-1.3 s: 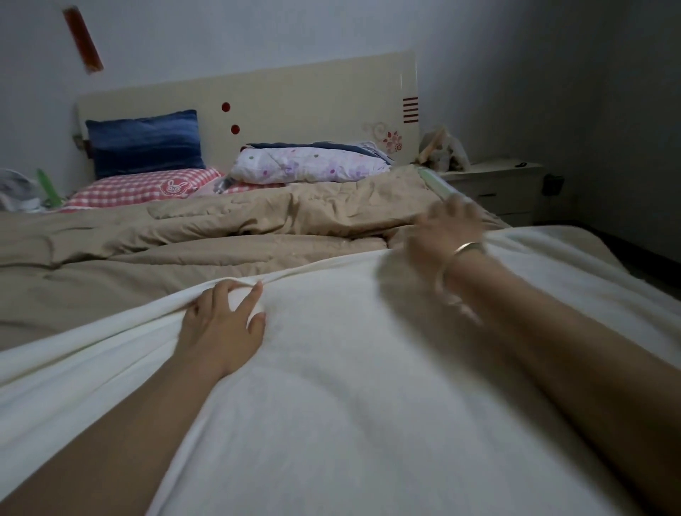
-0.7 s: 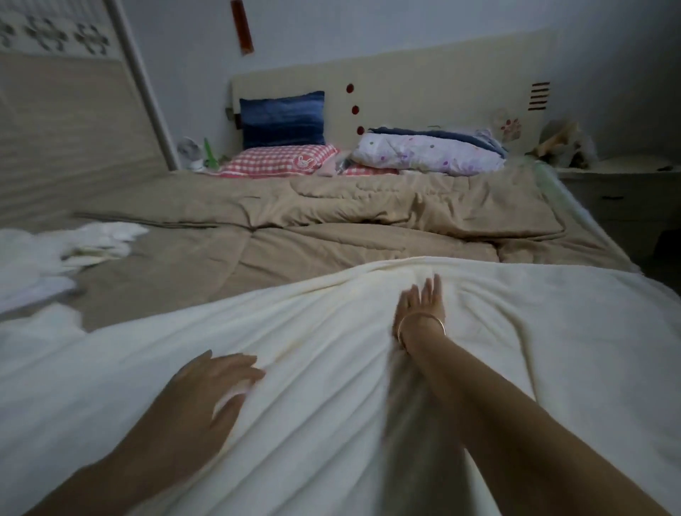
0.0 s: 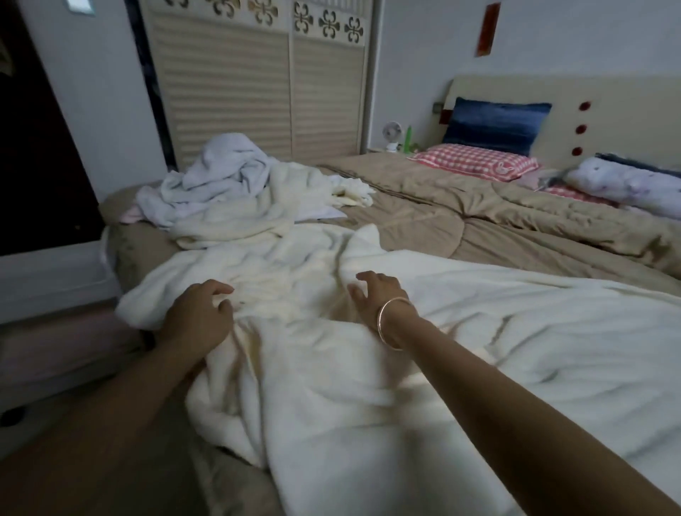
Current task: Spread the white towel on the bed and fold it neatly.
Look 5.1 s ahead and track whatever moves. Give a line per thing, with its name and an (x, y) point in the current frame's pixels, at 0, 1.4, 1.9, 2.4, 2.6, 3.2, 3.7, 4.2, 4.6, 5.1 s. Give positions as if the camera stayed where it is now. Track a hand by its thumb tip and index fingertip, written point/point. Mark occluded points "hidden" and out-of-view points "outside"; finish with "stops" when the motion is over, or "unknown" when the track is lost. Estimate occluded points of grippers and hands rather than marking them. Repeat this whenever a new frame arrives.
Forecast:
large off-white towel: (436, 372) (354, 313) (368, 311) (349, 307) (350, 303) (348, 297) (283, 231) (304, 283) (304, 291) (304, 295)
crumpled cream towel: (282, 202) (282, 202) (278, 209) (289, 168) (308, 151) (307, 175) stops
left hand: (225, 300)/(232, 291) (235, 277)/(232, 279) (240, 237)/(240, 220) (262, 127)/(257, 131) (290, 152)/(296, 143) (263, 224)/(265, 247) (166, 143)/(151, 136) (192, 239)/(184, 223) (213, 247)/(191, 236) (194, 219)/(189, 216)
right hand: (351, 284)/(359, 274) (330, 249)/(336, 246) (327, 239)/(335, 251) (319, 253)/(328, 259) (318, 252)/(327, 259) (318, 255)/(324, 255) (380, 90)/(358, 95) (291, 237)/(302, 228) (290, 252)/(318, 248) (310, 206)/(313, 208)

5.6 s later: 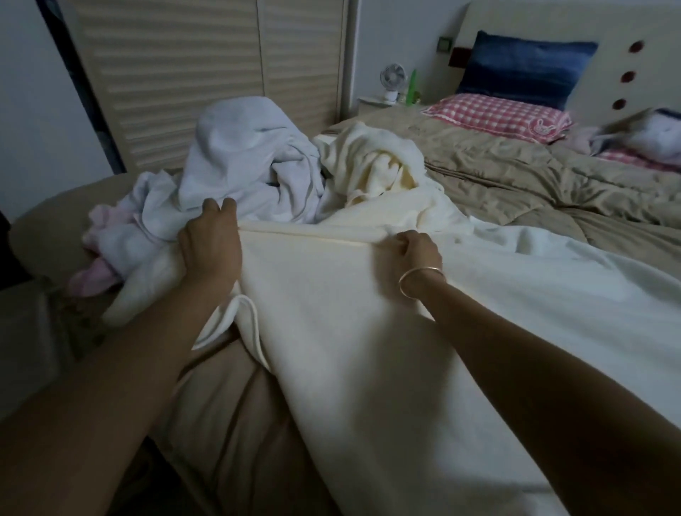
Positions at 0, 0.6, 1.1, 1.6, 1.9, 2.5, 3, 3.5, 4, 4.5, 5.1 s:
large off-white towel: (447, 362) (560, 407) outside outside outside (602, 469) (572, 398) (600, 354) (624, 298) (569, 291) (550, 286)
left hand: (216, 223)/(221, 224) outside (318, 459)/(356, 445) (239, 443)/(270, 416) (215, 404)/(230, 400) (549, 495)/(584, 446) (484, 281)/(502, 282) (596, 281)/(605, 274) (545, 232)/(549, 210) (522, 211)/(514, 213) (526, 221)/(512, 200)
right hand: (404, 246)/(398, 240) (496, 452)/(502, 435) outside outside outside outside (644, 312)/(624, 310) outside outside (649, 255)/(650, 259) (611, 245)/(621, 233)

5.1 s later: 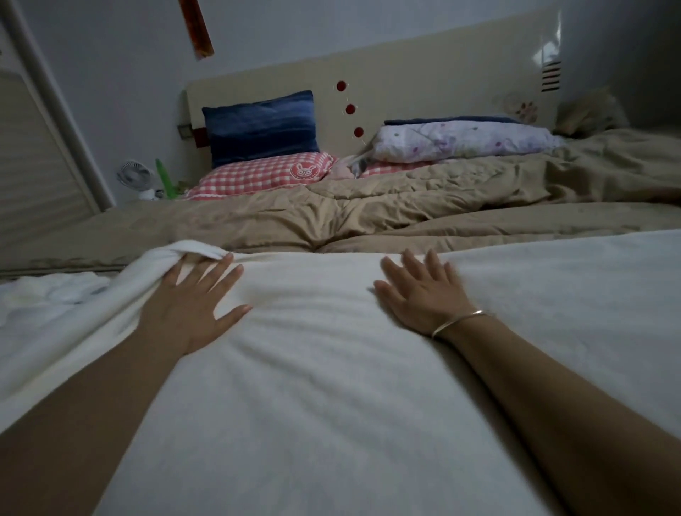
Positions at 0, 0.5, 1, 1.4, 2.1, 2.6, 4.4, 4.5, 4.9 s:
large off-white towel: (340, 388) (309, 419) (261, 453) outside hidden hidden hidden hidden hidden
left hand: (249, 301)/(236, 271) (246, 316)/(246, 303) outside/(31, 448) unknown
right hand: (377, 280)/(385, 254) (232, 383)/(252, 330) (250, 383)/(272, 352) outside outside unknown

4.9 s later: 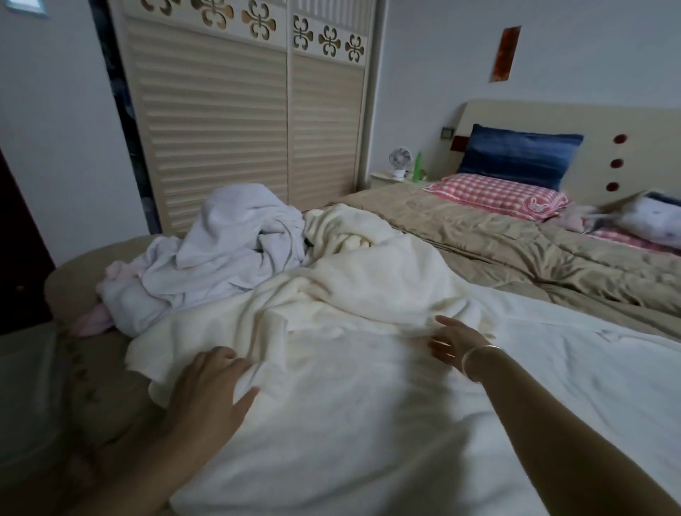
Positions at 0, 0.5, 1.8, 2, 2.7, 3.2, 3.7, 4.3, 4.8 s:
large off-white towel: (404, 394) (450, 441) outside outside hidden hidden hidden hidden hidden
left hand: (255, 395)/(245, 387) (268, 390)/(270, 393) unknown
right hand: (435, 334)/(432, 318) (469, 315)/(458, 313) outside outside unknown

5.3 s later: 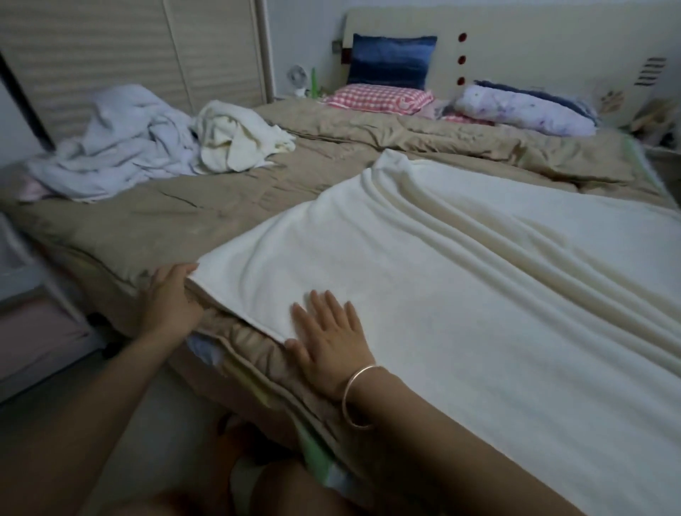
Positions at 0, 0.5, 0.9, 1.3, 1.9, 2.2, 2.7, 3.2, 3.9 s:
large off-white towel: (458, 287) (373, 251) (391, 259) (429, 294) (495, 314) (516, 326) (528, 332) (532, 336) (479, 263)
left hand: (204, 302)/(194, 275) (155, 261)/(154, 258) (178, 260)/(182, 241) (320, 299)/(308, 274) outside outside outside (584, 355)/(593, 361) (502, 240)/(513, 235)
right hand: (289, 337)/(294, 299) (232, 313)/(227, 285) (257, 281)/(269, 267) (487, 366)/(504, 332) outside outside outside (666, 414)/(625, 383) (582, 245)/(585, 252)

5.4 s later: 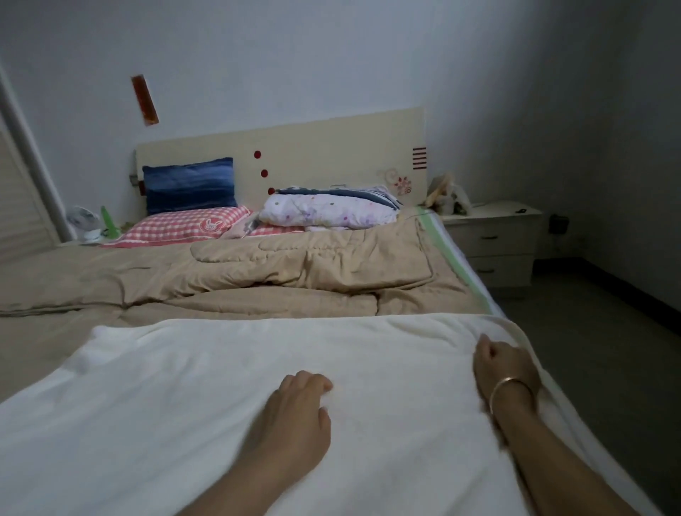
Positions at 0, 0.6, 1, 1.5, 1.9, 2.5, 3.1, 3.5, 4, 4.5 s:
large off-white towel: (309, 415) (356, 410) (351, 419) (366, 400) (365, 407) (371, 406) (376, 415) (372, 418) (373, 418) (361, 417)
left hand: (325, 392)/(337, 371) (364, 347)/(340, 374) (337, 428)/(352, 432) (369, 334)/(369, 325) (401, 354)/(392, 331) (399, 356)/(392, 341) (397, 353)/(387, 337) (403, 358)/(390, 339) (400, 358)/(387, 343) (397, 352)/(379, 322)
right hand: (484, 329)/(489, 353) (460, 349)/(482, 401) (458, 413)/(446, 410) (515, 307)/(513, 301) (469, 339)/(481, 313) (520, 319)/(523, 339) (530, 327)/(546, 324) (458, 338)/(453, 323) (511, 316)/(516, 328) (502, 323)/(528, 334)

